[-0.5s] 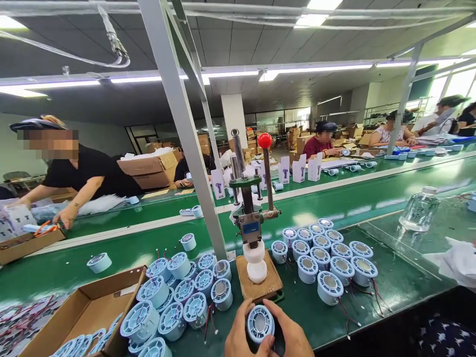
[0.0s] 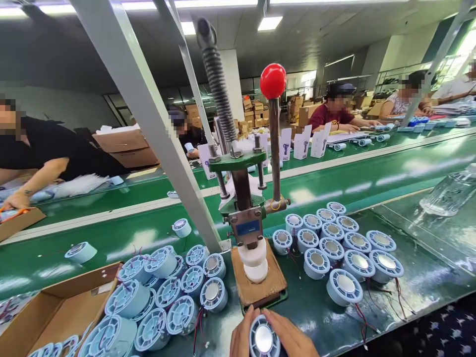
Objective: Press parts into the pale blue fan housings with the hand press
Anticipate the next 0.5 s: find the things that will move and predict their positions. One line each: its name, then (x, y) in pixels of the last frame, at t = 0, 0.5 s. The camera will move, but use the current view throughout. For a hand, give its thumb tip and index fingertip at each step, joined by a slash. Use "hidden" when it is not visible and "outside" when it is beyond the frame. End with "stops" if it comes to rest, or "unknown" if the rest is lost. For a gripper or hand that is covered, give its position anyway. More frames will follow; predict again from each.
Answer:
pale blue fan housing: (264, 339) (235, 278)
pale blue grille ring: (264, 337) (236, 273)
right hand: (274, 348)/(266, 309) (295, 165)/(292, 120)

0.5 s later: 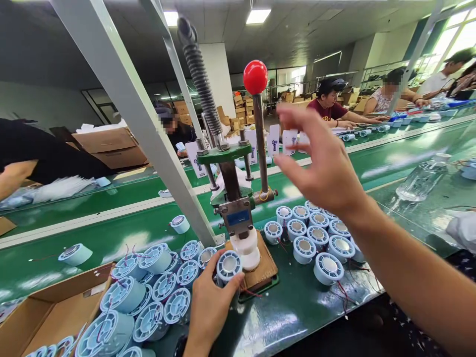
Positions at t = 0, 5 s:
pale blue fan housing: (228, 269) (388, 230)
pale blue grille ring: (228, 264) (392, 226)

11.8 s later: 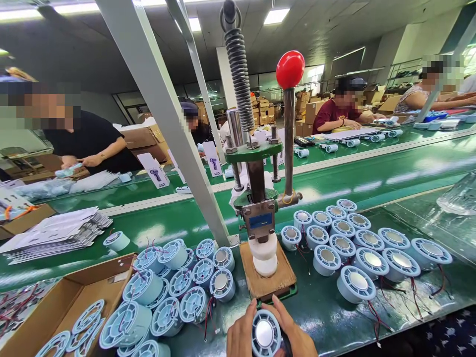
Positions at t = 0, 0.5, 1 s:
pale blue fan housing: hidden (264, 332) (244, 270)

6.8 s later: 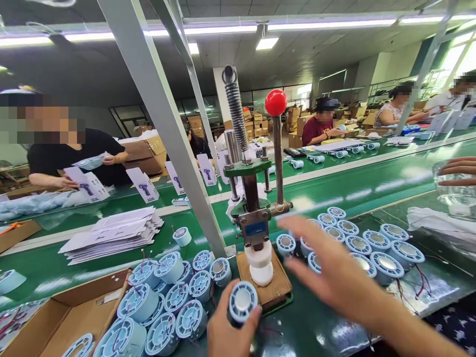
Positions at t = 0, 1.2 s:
press lever with red knob: (277, 151) (339, 226)
pale blue fan housing: (242, 302) (275, 309)
left hand: (251, 298)/(237, 279) (213, 287)/(226, 263)
right hand: (292, 262)/(276, 230) (368, 204)/(335, 194)

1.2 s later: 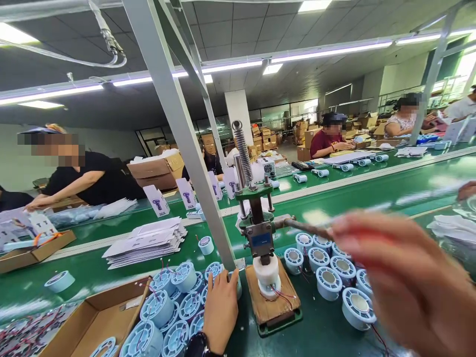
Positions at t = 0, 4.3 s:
press lever with red knob: (327, 234) (282, 166)
right hand: (335, 216)/(311, 209) (293, 232)/(282, 201)

